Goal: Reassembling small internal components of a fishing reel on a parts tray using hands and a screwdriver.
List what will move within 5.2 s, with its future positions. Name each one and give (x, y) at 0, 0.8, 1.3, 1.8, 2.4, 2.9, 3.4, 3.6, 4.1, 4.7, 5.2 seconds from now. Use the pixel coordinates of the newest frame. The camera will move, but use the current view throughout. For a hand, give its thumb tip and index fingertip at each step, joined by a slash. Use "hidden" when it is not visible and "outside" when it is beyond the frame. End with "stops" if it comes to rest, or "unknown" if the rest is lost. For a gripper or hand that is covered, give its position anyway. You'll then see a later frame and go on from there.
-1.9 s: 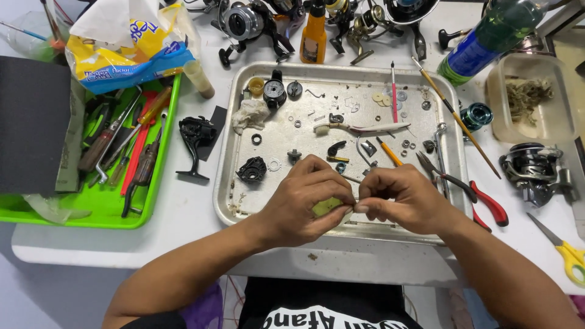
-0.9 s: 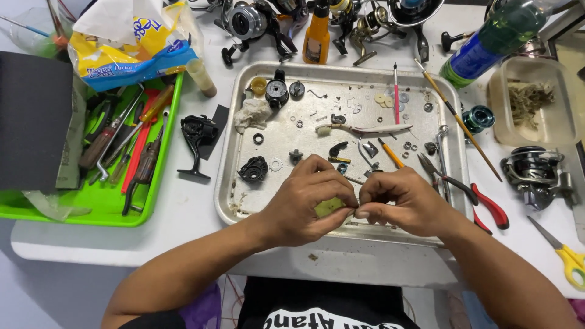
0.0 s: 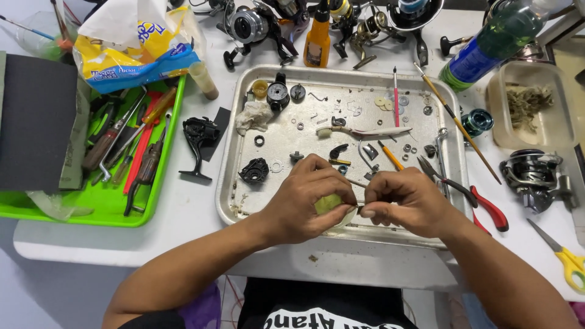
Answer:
small piece of sandpaper: (360, 209) (360, 204) (361, 211) (360, 199) (365, 201) (357, 212) (360, 197) (360, 214) (356, 212) (362, 214) (355, 219)
left hand: (350, 207)/(351, 204) (349, 205)/(352, 204) (351, 207)/(353, 204) (352, 208)/(354, 206) (353, 207)/(354, 205) (352, 206)/(354, 204) (353, 210)/(355, 210) (353, 205)/(354, 206) (351, 207)/(353, 210) (350, 205)/(352, 208) (354, 209)/(356, 216)
right hand: (360, 213)/(367, 210) (360, 206)/(364, 205) (364, 210)/(365, 211) (364, 199)/(370, 200) (366, 204)/(374, 202) (355, 215)/(362, 213) (360, 199)/(369, 199) (358, 217)/(368, 214) (352, 210)/(361, 207) (361, 216)/(369, 213) (351, 220)/(361, 212)

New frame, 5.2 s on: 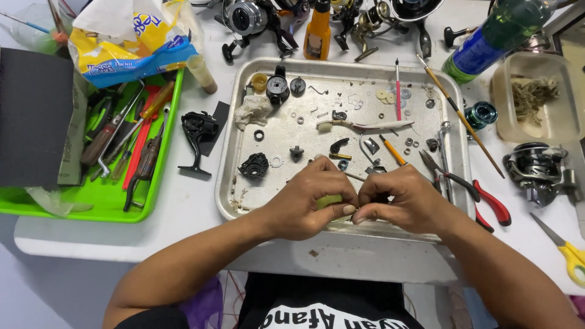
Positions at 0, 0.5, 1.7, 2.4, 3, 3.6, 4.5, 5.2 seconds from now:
small piece of sandpaper: (356, 214) (365, 200) (364, 190) (368, 193) hidden hidden hidden hidden
left hand: (355, 204)/(357, 211) (350, 199)/(351, 202) (353, 203)/(357, 206) (332, 190)/(324, 190) (327, 194)/(323, 194) (323, 191)/(319, 191) (319, 189)/(317, 187) (324, 186)/(318, 189)
right hand: (352, 215)/(362, 207) (366, 207)/(374, 204) (364, 194)/(373, 192) (372, 192)/(374, 186) (374, 230)/(378, 219) (344, 201)/(337, 188) (336, 194)/(337, 190) (338, 196)/(343, 189)

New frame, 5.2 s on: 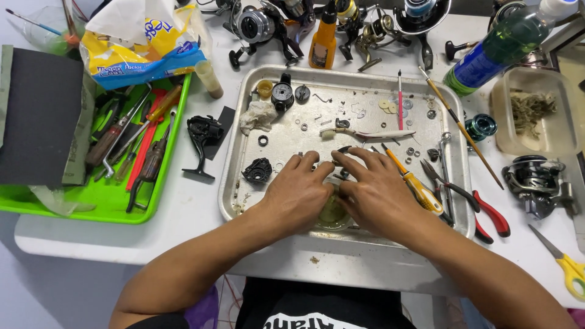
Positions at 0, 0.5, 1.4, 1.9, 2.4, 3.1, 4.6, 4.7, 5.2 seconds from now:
crumpled white tissue: (258, 117) (258, 117) (258, 117) (258, 117) (258, 117) (285, 85) (352, 140) (353, 132) (258, 135)
tiny metal reel part: hidden hidden hidden hidden hidden hidden (345, 184) (336, 170) (334, 176)
left hand: (327, 192)/(321, 195) (332, 190)/(329, 183) (338, 189)/(333, 184) (333, 191)/(333, 188) (334, 206)/(337, 202) (331, 180)/(331, 177) (342, 189)/(344, 184) (335, 173)/(336, 166) (336, 178)/(335, 168)
right hand: (341, 202)/(346, 196) (340, 195)/(350, 192) (369, 170)/(372, 164) (380, 180)/(378, 173) (304, 130)/(299, 117) (306, 88)/(304, 81) (361, 145)/(349, 123) (359, 132)/(350, 117) (278, 105)/(262, 83)

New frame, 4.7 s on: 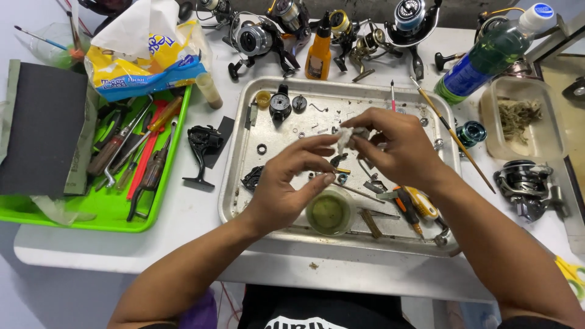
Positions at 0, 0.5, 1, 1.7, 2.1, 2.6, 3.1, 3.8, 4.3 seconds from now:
crumpled white tissue: (349, 138) (259, 142) stops
black and orange screwdriver: (408, 210) (408, 210) (411, 203) (423, 202) (425, 166) (401, 175) (384, 186) (384, 168) (372, 180)
tiny metal reel part: (334, 175) (332, 180) (350, 189) (352, 198) (348, 192) (346, 188) (344, 186) (341, 190) (337, 182)
left hand: (333, 178)/(334, 171) (333, 182)/(332, 172) (342, 190)/(349, 185) (347, 201)/(349, 199) (342, 196)/(344, 193) (341, 191)/(342, 188) (340, 191)/(340, 186) (338, 193)/(339, 188) (334, 186)/(335, 183)
right hand: (355, 138)/(346, 124) (277, 114)/(262, 93) (402, 210)/(403, 186) (414, 212)/(416, 191) (429, 159)/(434, 147) (396, 180)/(409, 165) (383, 198)/(389, 193) (390, 176)/(400, 163) (369, 198)/(380, 192)

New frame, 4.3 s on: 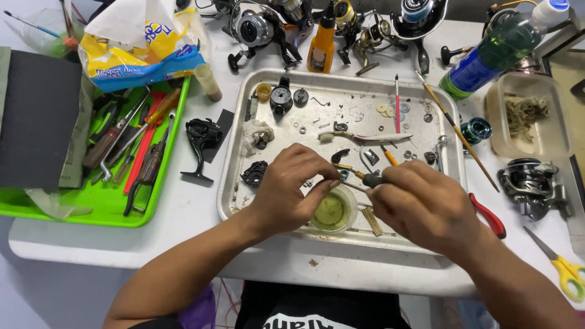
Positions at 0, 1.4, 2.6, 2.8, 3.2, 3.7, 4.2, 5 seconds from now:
crumpled white tissue: (258, 137) (258, 137) (258, 137) (258, 137) (258, 137) (258, 137) (258, 137) (279, 105)
black and orange screwdriver: (377, 182) (387, 171) (374, 186) (392, 169) (386, 192) (421, 194) (399, 196) (408, 223)
left hand: (334, 184)/(336, 181) (332, 191)/(341, 189) (329, 177)/(334, 177) (337, 189)/(341, 189) (330, 174)/(332, 174) (339, 191)/(337, 186) (346, 218)/(346, 216) (322, 174)/(329, 174)
right hand: (370, 198)/(382, 192) (386, 181)/(397, 167) (361, 190)/(365, 193) (384, 173)/(393, 166) (367, 191)/(365, 198) (409, 196)/(418, 186) (395, 195)/(403, 183) (297, 106)/(297, 95)

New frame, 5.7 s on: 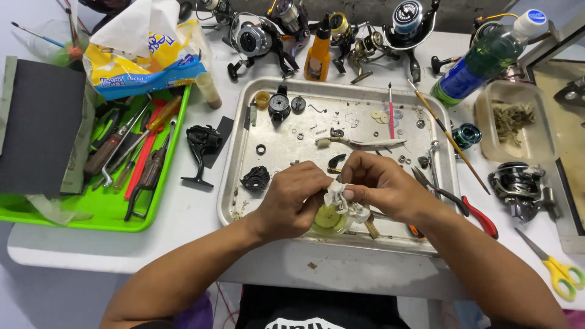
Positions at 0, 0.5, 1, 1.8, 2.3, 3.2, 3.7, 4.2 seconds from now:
crumpled white tissue: (342, 199) (333, 188) (339, 167) (339, 182) (339, 186) stops
left hand: (330, 188)/(340, 192) (328, 183)/(334, 188) (339, 187)/(344, 192) (333, 187)/(344, 173) (340, 184)/(343, 164) (339, 197)/(344, 164) (334, 183)/(345, 151) (337, 185)/(346, 156)
right hand: (342, 191)/(344, 183) (344, 186)/(347, 178) (347, 172)/(353, 165) (352, 173)/(353, 171) (346, 177)/(347, 176) (349, 174)/(350, 173) (348, 182)/(343, 179) (346, 189)/(344, 183)

